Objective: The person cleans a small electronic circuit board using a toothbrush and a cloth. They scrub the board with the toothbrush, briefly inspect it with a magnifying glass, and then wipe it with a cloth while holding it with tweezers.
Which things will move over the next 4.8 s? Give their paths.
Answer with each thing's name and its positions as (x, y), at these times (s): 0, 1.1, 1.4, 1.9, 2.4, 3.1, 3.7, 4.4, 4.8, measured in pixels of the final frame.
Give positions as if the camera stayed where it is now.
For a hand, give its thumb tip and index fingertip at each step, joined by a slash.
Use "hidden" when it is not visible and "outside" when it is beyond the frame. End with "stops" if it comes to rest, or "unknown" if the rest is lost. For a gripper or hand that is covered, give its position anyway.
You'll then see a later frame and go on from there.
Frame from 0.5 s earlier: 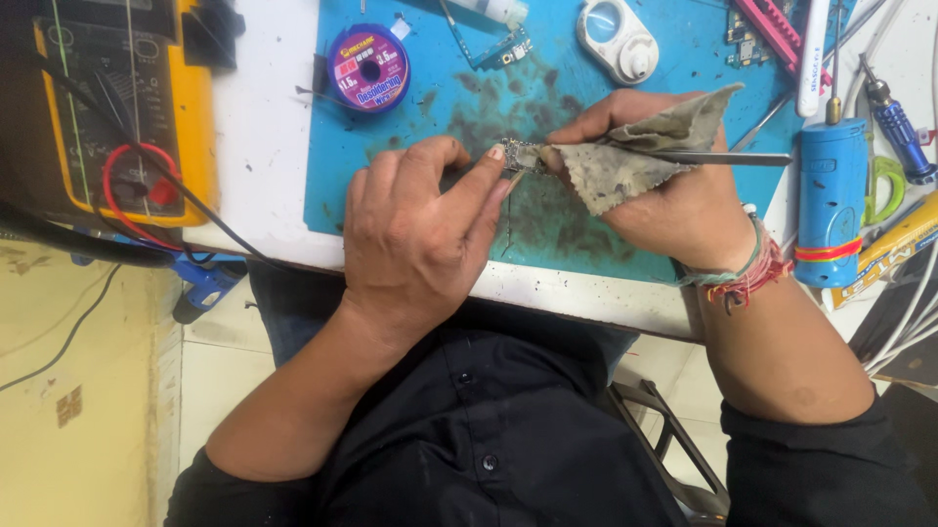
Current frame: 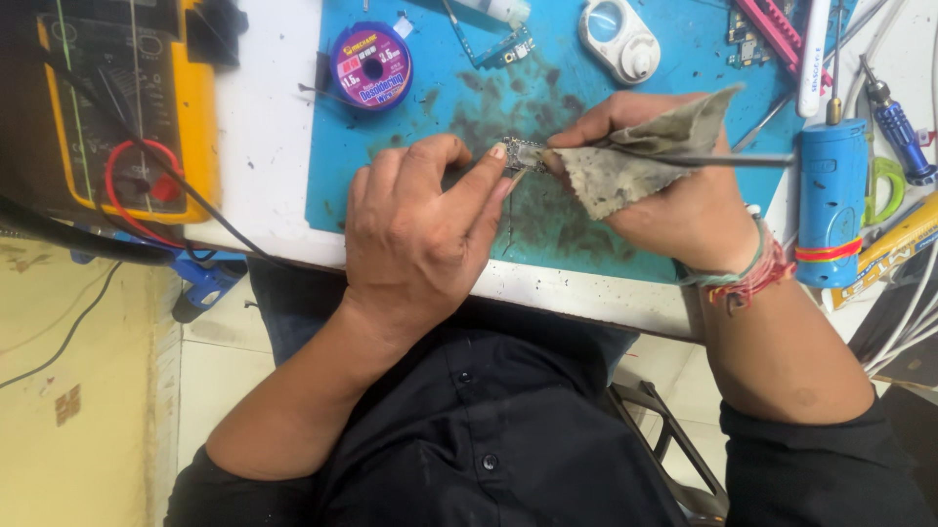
stained grey cleaning cloth: (633, 155) (627, 166) (627, 166) (617, 181) (616, 178) stops
long metal tweezers: (677, 158) (670, 167) (667, 168) (657, 174) stops
right hand: (556, 168)/(566, 146) (565, 178)/(561, 142) (567, 183)/(558, 146) (568, 193)/(555, 159) (570, 193)/(554, 157) (555, 186)/(556, 158) (563, 184)/(559, 153) (556, 183)/(552, 153) (557, 190)/(554, 159)

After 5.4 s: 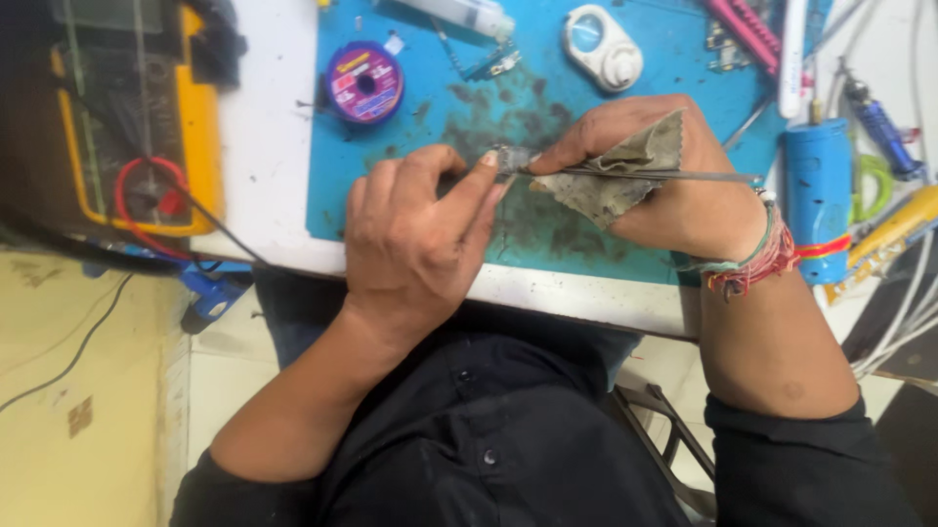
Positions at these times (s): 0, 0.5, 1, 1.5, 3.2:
stained grey cleaning cloth: (616, 170) (612, 170) (614, 169) (607, 171) (670, 102)
long metal tweezers: (642, 174) (638, 174) (640, 173) (636, 177) (703, 107)
right hand: (547, 196)/(543, 168) (548, 191)/(539, 163) (551, 183)/(545, 154) (551, 190)/(537, 158) (578, 109)/(590, 80)

